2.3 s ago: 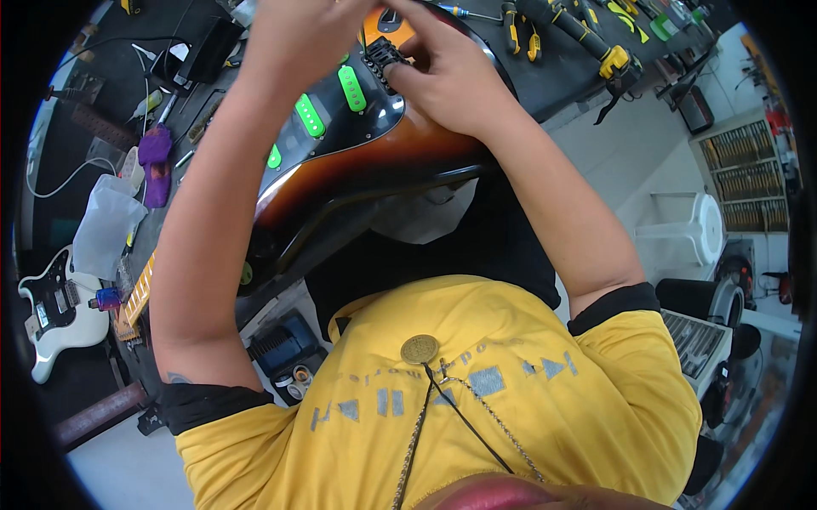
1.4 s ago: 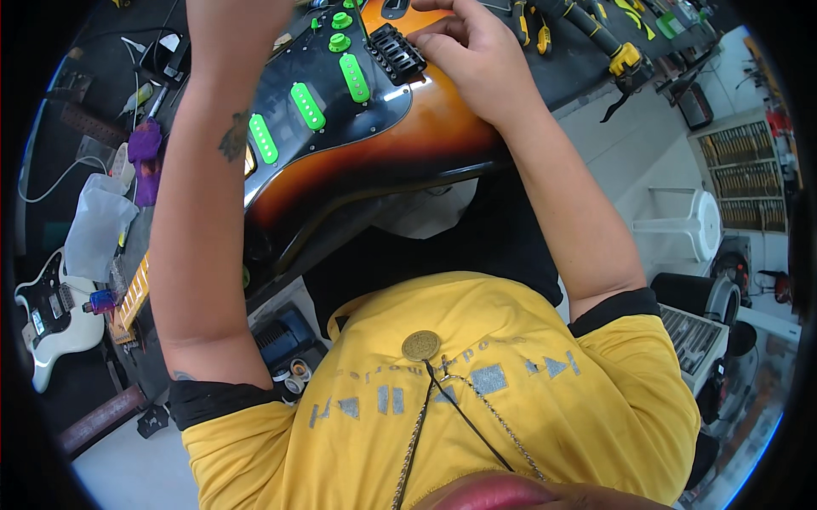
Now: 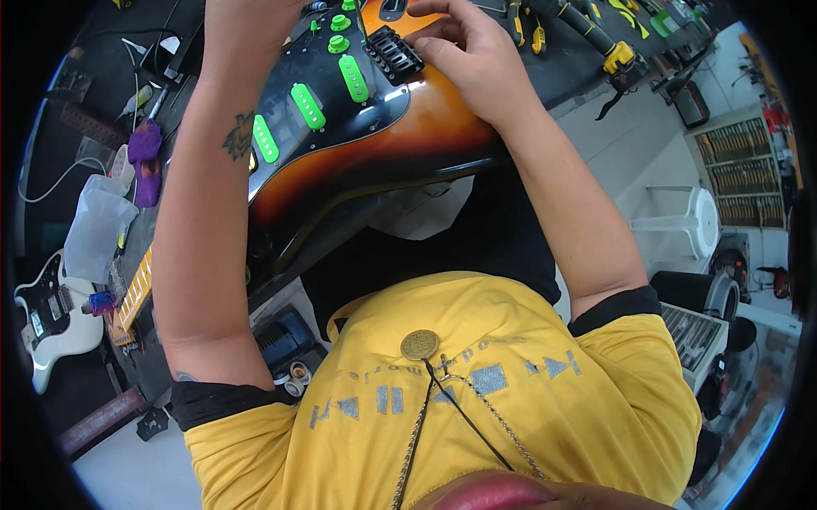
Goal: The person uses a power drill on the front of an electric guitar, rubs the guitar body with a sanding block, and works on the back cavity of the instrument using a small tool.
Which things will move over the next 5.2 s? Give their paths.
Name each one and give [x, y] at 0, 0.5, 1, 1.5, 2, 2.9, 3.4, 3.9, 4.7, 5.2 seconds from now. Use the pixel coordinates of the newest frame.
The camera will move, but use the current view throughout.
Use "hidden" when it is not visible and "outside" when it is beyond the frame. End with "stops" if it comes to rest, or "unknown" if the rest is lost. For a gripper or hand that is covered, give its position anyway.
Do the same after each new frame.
screwdriver with a thin metal shaft: [361, 20] [361, 20] [363, 17] [361, 18] [363, 20] [364, 25] [362, 26] [382, 31] stops

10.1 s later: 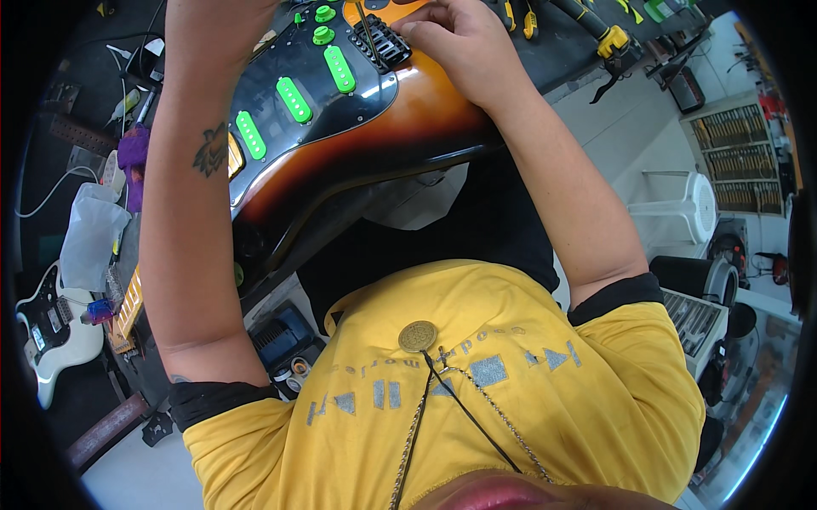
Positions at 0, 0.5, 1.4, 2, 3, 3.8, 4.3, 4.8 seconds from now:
screwdriver with a thin metal shaft: [365, 24] [356, 21] [363, 20] [361, 21] [359, 21] [352, 18] stops

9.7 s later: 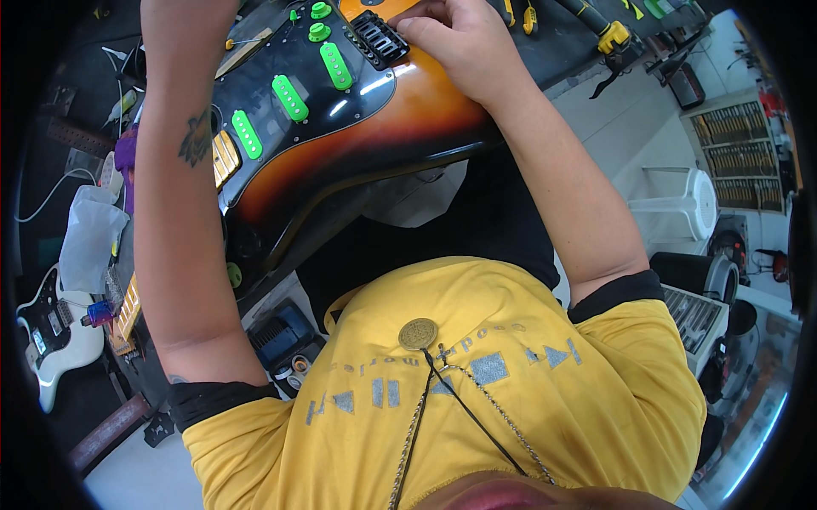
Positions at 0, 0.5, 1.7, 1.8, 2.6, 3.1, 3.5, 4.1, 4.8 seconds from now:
screwdriver with a thin metal shaft: [341, 15] [352, 17] [357, 19] [359, 19] [356, 18] stops

